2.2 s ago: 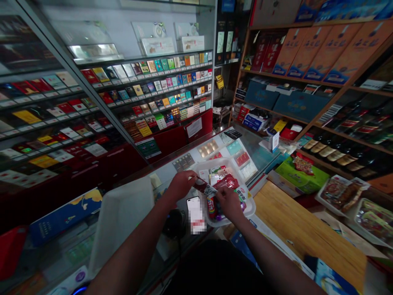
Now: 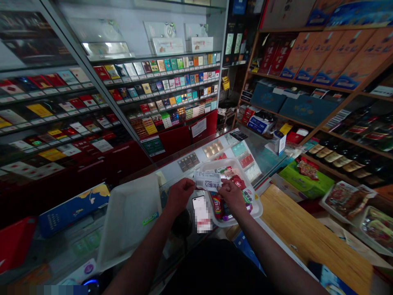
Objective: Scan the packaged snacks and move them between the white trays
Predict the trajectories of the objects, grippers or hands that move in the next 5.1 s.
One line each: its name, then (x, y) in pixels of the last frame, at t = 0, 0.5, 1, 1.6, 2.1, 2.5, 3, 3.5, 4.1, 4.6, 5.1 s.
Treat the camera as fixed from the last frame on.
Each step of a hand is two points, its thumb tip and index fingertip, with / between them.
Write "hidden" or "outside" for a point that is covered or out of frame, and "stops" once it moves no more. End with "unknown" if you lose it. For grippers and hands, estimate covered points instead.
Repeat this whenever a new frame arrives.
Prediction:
white snack packet with black lettering: (208, 181) (205, 185) (199, 178) (194, 178) (186, 185) (176, 194) (176, 197) (175, 199) (175, 200) (174, 200) (168, 197)
left hand: (195, 186)/(194, 187) (191, 183)/(190, 181) (193, 181)/(198, 178) (183, 191)/(183, 183) (171, 191)/(172, 193) (163, 196)/(165, 197) (161, 197)/(163, 200) (161, 199)/(163, 200) (160, 201)/(164, 199) (160, 201)/(164, 200) (152, 198)/(155, 198)
right hand: (218, 187)/(220, 182) (216, 181)/(215, 178) (202, 179)/(198, 178) (205, 174)/(203, 174) (197, 182)/(196, 183) (191, 191)/(190, 192) (190, 191)/(190, 193) (191, 198)/(189, 200) (191, 199)/(188, 200) (189, 196)/(187, 197) (183, 192)/(181, 194)

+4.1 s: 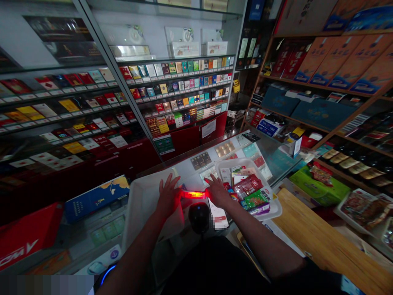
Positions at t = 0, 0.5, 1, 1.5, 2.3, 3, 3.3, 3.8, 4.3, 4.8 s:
white snack packet with black lettering: (194, 194) (194, 193) (190, 189) (161, 215) (162, 223) (158, 224) stops
small red sausage stick: (235, 197) (235, 197) (235, 197) (235, 197) (235, 197) (235, 197) (236, 196) (238, 195) (239, 189) (228, 183)
left hand: (180, 193)/(183, 192) (180, 194)/(183, 193) (174, 189)/(177, 190) (141, 219)/(143, 220) (154, 223)/(155, 216) (238, 217)/(235, 211) (239, 214)/(234, 202) (237, 210)/(233, 200) (232, 194)/(230, 191) (222, 184)/(220, 187)
right hand: (209, 194)/(206, 195) (208, 191)/(205, 192) (203, 186)/(201, 188) (176, 207)/(176, 207) (185, 214)/(184, 208) (238, 197)/(234, 193) (237, 199)/(233, 195) (238, 197)/(235, 196) (246, 182)/(242, 180) (238, 184)/(232, 177)

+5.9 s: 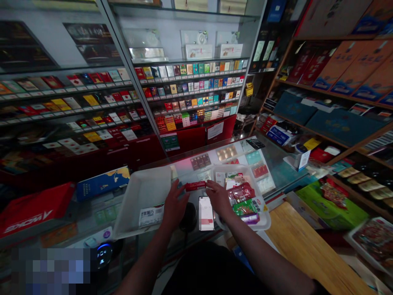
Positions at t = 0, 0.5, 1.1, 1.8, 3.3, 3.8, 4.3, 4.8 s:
small red sausage stick: (196, 186) (186, 186) (183, 191) (171, 192) (157, 210) stops
dark red flat snack packet: (241, 193) (241, 193) (241, 193) (241, 193) (241, 193) (234, 194) stops
left hand: (187, 192)/(187, 185) (181, 204)/(175, 186) unknown
right hand: (207, 189)/(203, 183) (191, 201)/(196, 184) (187, 205)/(192, 191) (172, 206)/(177, 190) (215, 198)/(218, 187) (244, 190)/(248, 183) (247, 189)/(246, 185) (247, 191)/(245, 184)

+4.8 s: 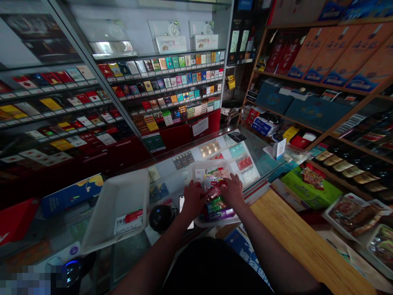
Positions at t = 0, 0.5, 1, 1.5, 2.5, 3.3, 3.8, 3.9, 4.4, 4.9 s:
dark red flat snack packet: (214, 191) (209, 188) (193, 185) (178, 188) (177, 192) (144, 190) (129, 199) (127, 203) (126, 212) (126, 212)
left hand: (205, 197)/(205, 197) (193, 189)/(196, 188) (171, 190)/(173, 191) (155, 195)/(158, 196) (154, 197)/(157, 195) (118, 191)/(122, 193) (103, 202)/(107, 204) (103, 203)/(106, 205) (115, 199)/(116, 195) (147, 191)/(148, 187)
right hand: (223, 186)/(222, 180) (220, 184)/(215, 182) (205, 183)/(204, 185) (192, 186)/(191, 188) (188, 188)/(187, 191) (155, 186)/(155, 189) (138, 193)/(141, 193) (137, 194)/(140, 194) (142, 195)/(146, 190) (175, 190)/(178, 185)

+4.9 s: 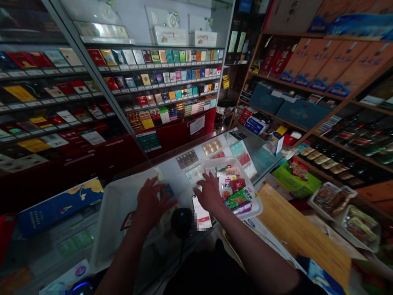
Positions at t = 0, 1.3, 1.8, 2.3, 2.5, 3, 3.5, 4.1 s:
red and white snack pouch: (227, 186) (226, 187) (225, 181) (222, 181) (216, 179) (201, 183) (185, 190) (185, 193)
left hand: (167, 193)/(165, 188) (222, 197)/(221, 188) (218, 193)/(217, 189) (215, 188)/(213, 183) (210, 187)/(209, 181) (189, 191)/(187, 185) (167, 196)/(169, 198) (168, 197)/(171, 196)
right hand: (195, 190)/(196, 184) (230, 176)/(227, 176) (235, 166)/(232, 169) (234, 166)/(231, 167) (229, 171)/(227, 174) (211, 185)/(213, 188) (201, 190)/(199, 186) (203, 191)/(200, 186)

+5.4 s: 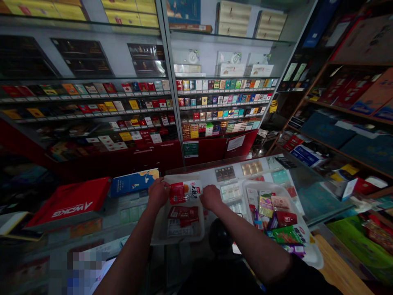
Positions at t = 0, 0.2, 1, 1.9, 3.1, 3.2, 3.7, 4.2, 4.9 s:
purple snack stick: (294, 250) (294, 250) (294, 250) (294, 250) (299, 245) (298, 241) (279, 223) (257, 211) (239, 195)
green snack packet: (286, 236) (286, 236) (286, 236) (288, 231) (302, 232) (302, 237) stops
left hand: (169, 186)/(169, 188) (168, 186)/(169, 188) (196, 187)/(195, 182) (266, 218)/(268, 216) (271, 239)/(273, 241) (270, 233)/(271, 234) (254, 216)/(255, 218) (250, 206)/(244, 205) (232, 199)/(233, 196)
right hand: (202, 195)/(204, 194) (199, 195)/(202, 193) (212, 193)/(216, 193) (287, 215)/(286, 217) (311, 243)/(307, 243) (311, 239)/(306, 239) (295, 225)/(293, 229) (270, 214)/(265, 215) (242, 197)/(239, 186)

